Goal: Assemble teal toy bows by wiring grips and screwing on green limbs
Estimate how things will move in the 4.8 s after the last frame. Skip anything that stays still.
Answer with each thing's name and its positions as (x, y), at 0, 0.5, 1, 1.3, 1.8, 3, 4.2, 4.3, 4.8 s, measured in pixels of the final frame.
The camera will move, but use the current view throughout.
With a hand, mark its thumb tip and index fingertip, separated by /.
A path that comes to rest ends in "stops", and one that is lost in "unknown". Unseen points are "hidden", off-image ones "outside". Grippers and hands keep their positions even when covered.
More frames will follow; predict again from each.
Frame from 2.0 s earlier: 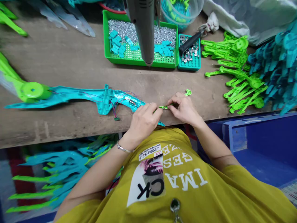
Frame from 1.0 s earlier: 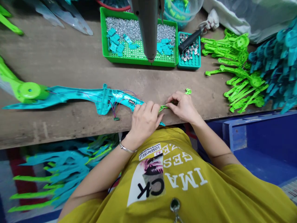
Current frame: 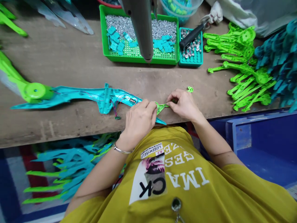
teal toy bow body: (106, 98) (105, 99) (105, 99) (104, 99) (104, 99) (102, 99) (100, 93) (100, 94) (101, 95)
green ribbed limb half: (168, 105) (167, 106) (170, 104) (169, 104) (169, 104) (169, 104) (168, 98) stops
left hand: (155, 109)/(154, 112) (155, 106)/(154, 108) (153, 107)/(151, 106) (149, 105)/(151, 108) (144, 103)/(145, 105) (142, 113)/(148, 102) (155, 118)/(148, 100) (155, 119)/(148, 101) (156, 119)/(150, 104)
right hand: (169, 103)/(167, 104) (169, 103)/(161, 106) (168, 104)/(156, 107) (168, 105)/(156, 107) (168, 105)/(156, 107) (157, 112)/(150, 108) (229, 3)/(223, 8) outside (231, 2)/outside

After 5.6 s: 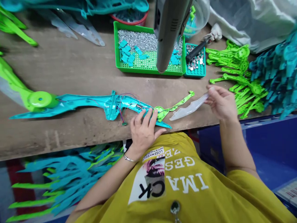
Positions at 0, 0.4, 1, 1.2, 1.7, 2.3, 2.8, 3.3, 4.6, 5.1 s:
translucent plastic blade insert: (189, 108) (179, 111) (178, 111) (179, 110) (177, 110) (179, 110) stops
left hand: (166, 129)/(158, 110) (166, 126)/(161, 111) (166, 129)/(166, 115) (165, 129)/(166, 115) (163, 127)/(167, 114) stops
right hand: (208, 90)/(207, 89) (195, 96)/(195, 96) (188, 96)/(193, 96) (189, 93)/(196, 93) (186, 94)/(193, 96) (222, 62)/(220, 60) (236, 54)/(232, 52) (259, 46)/(253, 44) (190, 95)/(195, 96) (202, 90)/(200, 86)

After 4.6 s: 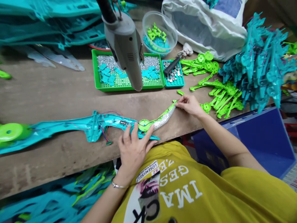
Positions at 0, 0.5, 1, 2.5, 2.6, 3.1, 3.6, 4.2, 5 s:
translucent plastic blade insert: (164, 118) (165, 119) (165, 119) (165, 119) (165, 119) (165, 119) (161, 122) (158, 125) (155, 127)
green smooth limb cover: (193, 103) (190, 99) (191, 90) (161, 117) (161, 118) stops
left hand: (156, 140)/(153, 125) (157, 140)/(153, 124) (156, 139)/(137, 122) (153, 134)/(140, 120) (152, 133)/(139, 120) (151, 132)/(138, 120) (151, 131)/(138, 120) (154, 133)/(141, 118) (147, 139)/(137, 118)
right hand: (174, 104)/(178, 104) (184, 98)/(182, 94) (190, 94)/(187, 85) (176, 99)/(176, 98) (176, 99)/(175, 99) (175, 101)/(174, 99) (170, 108)/(170, 104) (162, 124)/(158, 116) (164, 125)/(156, 118)

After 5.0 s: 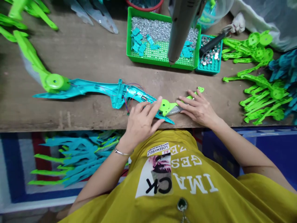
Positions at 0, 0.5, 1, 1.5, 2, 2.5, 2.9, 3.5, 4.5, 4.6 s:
translucent plastic blade insert: (175, 110) (175, 111) (176, 111) (186, 105) stops
left hand: (164, 120)/(160, 97) (165, 123)/(167, 107) (167, 121)/(158, 101) (144, 96)/(149, 95) (149, 98)/(151, 100) (142, 94)/(148, 94) (141, 89)/(144, 92) (146, 93)/(146, 95) (150, 97)/(148, 101) (148, 97)/(145, 100)
right hand: (183, 111)/(176, 103) (182, 111)/(176, 103) (183, 111)/(177, 102) (158, 109)/(155, 105) (155, 111)/(153, 104) (156, 110)/(153, 104) (155, 108)/(154, 104) stops

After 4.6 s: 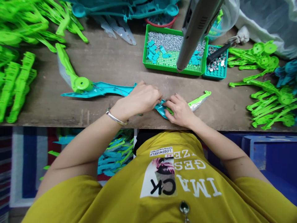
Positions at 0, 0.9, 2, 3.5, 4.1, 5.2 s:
teal toy bow body: (133, 95) (133, 95) (133, 94) (129, 90) stops
green smooth limb cover: (190, 103) (190, 103) (187, 106) (185, 97) stops
grey electric screwdriver: (198, 30) (198, 30) (198, 30) (223, 11) (242, 16) (243, 12)
left hand: (159, 99)/(155, 102) (158, 96)/(158, 97) (175, 118)/(183, 112) (170, 112)/(173, 100) stops
right hand: (164, 109)/(163, 108) (164, 109)/(159, 107) (203, 83)/(204, 85) (192, 26)/(195, 29) (197, 31)/(196, 27) (189, 46)/(189, 43)

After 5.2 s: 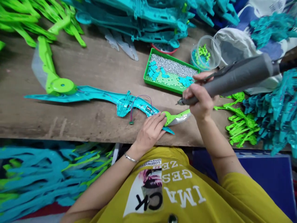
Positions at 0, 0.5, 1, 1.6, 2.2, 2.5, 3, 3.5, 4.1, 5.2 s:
green smooth limb cover: (178, 115) (170, 117) (168, 116) (179, 115) stops
grey electric screwdriver: (232, 77) hidden hidden (214, 72) (226, 69) (231, 103) (215, 109) (222, 75) (212, 69) (226, 95)

